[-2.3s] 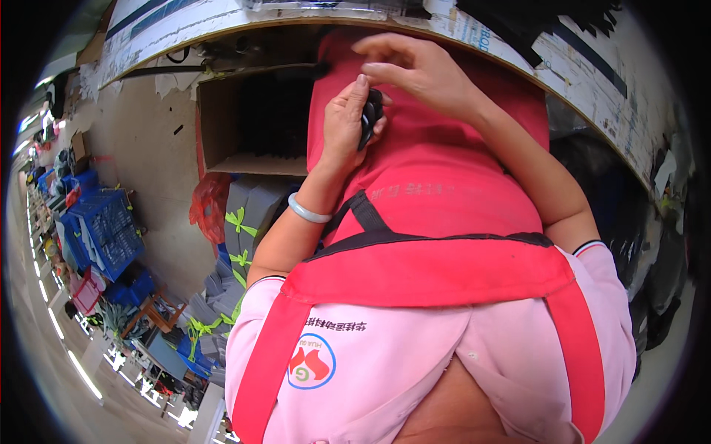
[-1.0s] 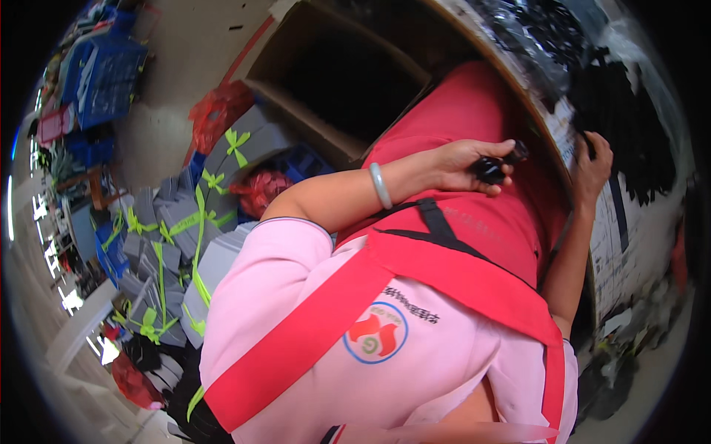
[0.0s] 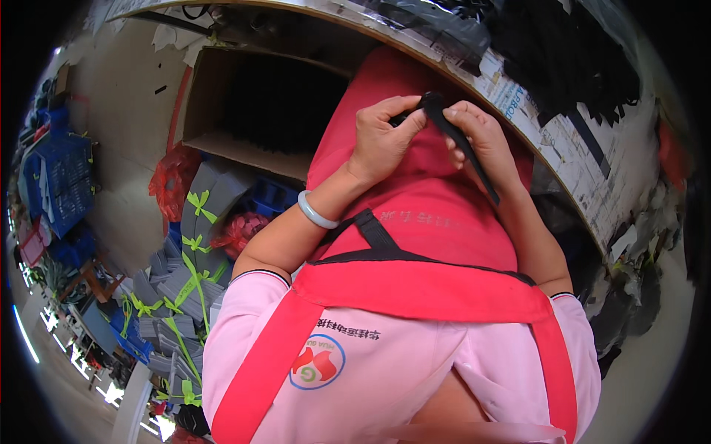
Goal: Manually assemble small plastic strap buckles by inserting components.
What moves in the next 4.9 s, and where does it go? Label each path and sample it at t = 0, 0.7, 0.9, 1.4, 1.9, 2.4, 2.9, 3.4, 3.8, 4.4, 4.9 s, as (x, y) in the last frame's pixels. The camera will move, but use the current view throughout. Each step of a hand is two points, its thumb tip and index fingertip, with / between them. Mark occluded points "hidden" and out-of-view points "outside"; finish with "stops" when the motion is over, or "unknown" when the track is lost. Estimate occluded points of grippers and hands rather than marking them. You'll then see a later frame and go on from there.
handful of black plastic buckles: (398, 119) (415, 115) (417, 121) (422, 125) (409, 114) (355, 112) (298, 115) (403, 139) (400, 146) (411, 140) (407, 134)
black plastic buckle: (429, 102) (444, 93) (443, 98) (445, 98) (448, 109) (453, 139) hidden hidden hidden hidden hidden
black webbing strap: (464, 147) (469, 140) (466, 143) (462, 112) (450, 123) (450, 129) (320, 86) hidden hidden hidden hidden
black plastic buckle: hidden hidden hidden hidden hidden hidden hidden (423, 125) (450, 110) (435, 121) (435, 120)
left hand: (427, 113)/(427, 104) (438, 110)/(439, 98) (433, 111)/(438, 100) (440, 96)/(441, 102) (441, 116)/(448, 106) (440, 143)/(453, 134) (301, 90)/(304, 73) (414, 106)/(429, 121) (423, 107)/(430, 134) (431, 114)/(433, 126) (434, 118)/(435, 114)
right hand: (451, 111)/(448, 121) (467, 101)/(459, 104) (463, 96)/(450, 96) (486, 116)/(477, 107) (477, 102)/(463, 106) (467, 114)/(462, 112) (422, 120)/(413, 114) (427, 136)/(425, 139) (458, 123)/(448, 122) (505, 92)/(512, 76) (513, 95)/(518, 85)

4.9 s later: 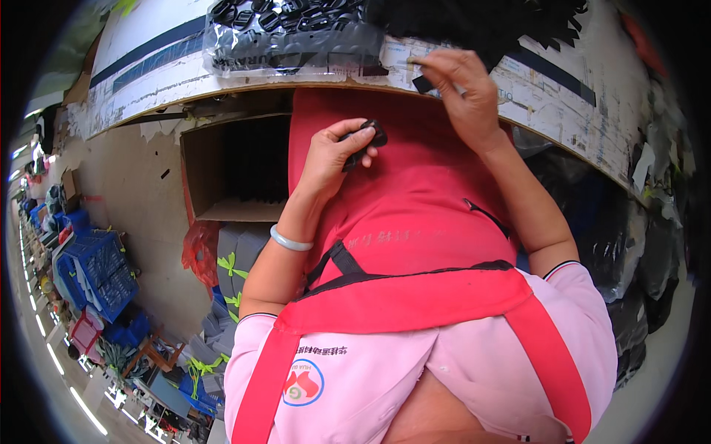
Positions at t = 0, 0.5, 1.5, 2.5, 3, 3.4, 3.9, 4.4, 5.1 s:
handful of black plastic buckles: (353, 158) (351, 128) (349, 138) (352, 139) (348, 152) hidden hidden hidden (326, 172)
black plastic buckle: (374, 133) (376, 118) (375, 116) (380, 118) (381, 126) (389, 155) (395, 164) (399, 170) (345, 159)
black webbing strap: (428, 82) (422, 162) (415, 158) (391, 133) (384, 140) (381, 140) (385, 133) (390, 142) (343, 126)
left hand: (370, 132)/(374, 127) (376, 129)/(370, 104) (374, 130)/(362, 96) (377, 127)/(376, 116) (375, 136)/(374, 121) (377, 160)/(380, 149) (385, 171)/(389, 160) (389, 178)/(392, 165) (314, 140)/(340, 135)
right hand: (428, 73)/(425, 60) (391, 128)/(391, 140) (389, 112)/(374, 119) (395, 128)/(400, 126) (392, 127)/(387, 111) (391, 136)/(389, 143) (397, 119)/(395, 123) (397, 120)/(398, 119) (349, 104)/(339, 95)

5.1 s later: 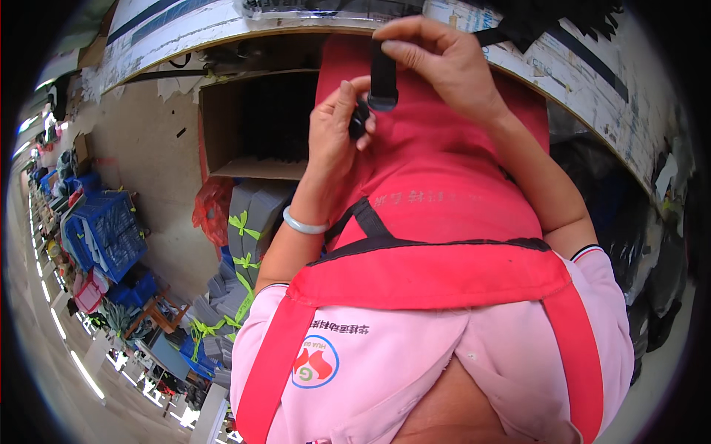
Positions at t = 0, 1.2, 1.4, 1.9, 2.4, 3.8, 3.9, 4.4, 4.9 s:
handful of black plastic buckles: (358, 120) (378, 140) (377, 142) (379, 122) (380, 129) (388, 88) (390, 88) (390, 91) (389, 104)
black plastic buckle: (382, 103) (400, 139) (399, 142) (266, 87) hidden hidden hidden hidden hidden
black webbing strap: (383, 69) (394, 110) (395, 110) (263, 56) hidden hidden hidden hidden hidden
black plastic buckle: hidden hidden hidden hidden (392, 95) (413, 65) (416, 63) (417, 65) (413, 72)
black webbing strap: (491, 37) (491, 37) (491, 37) (491, 37) (491, 37) (457, 103) (457, 105) (462, 105) (448, 113)
left hand: (348, 85)/(376, 84) (403, 116)/(406, 120) (406, 118)/(406, 126) (391, 106)/(392, 81) (397, 114)/(389, 71) (412, 81)/(413, 76) (413, 78)/(414, 71) (412, 81)/(412, 72) (402, 73)/(413, 74)
right hand: (392, 47)/(382, 38) (396, 90)/(394, 84) (399, 93)/(395, 85) (323, 52)/(311, 40) (401, 95)/(404, 103) (433, 69)/(430, 83) (432, 69)/(431, 84) (439, 61)/(430, 77) (431, 68)/(421, 68)

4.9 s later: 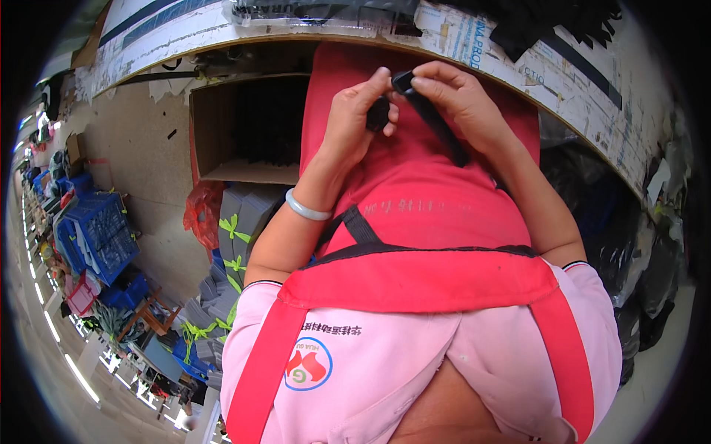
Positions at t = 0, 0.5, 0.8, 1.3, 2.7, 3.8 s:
handful of black plastic buckles: (378, 113) (376, 104) (373, 103) (371, 117) (359, 128) (390, 142)
black plastic buckle: (402, 81) (402, 76) (399, 76) (415, 108) hidden hidden
black webbing strap: (437, 123) (416, 100) (407, 92) (412, 105) hidden hidden
black plastic buckle: hidden hidden hidden hidden (365, 120) (412, 115)
left hand: (391, 82)/(403, 83) (398, 79)/(400, 73) (401, 91)/(403, 77) (407, 115)/(413, 103) (380, 123)/(356, 78) (405, 115)/(406, 126)
right hand: (420, 78)/(410, 77) (422, 90)/(426, 96) (425, 75)/(415, 76) (421, 86)/(418, 89) (380, 106)/(374, 101) (516, 44)/(514, 26)

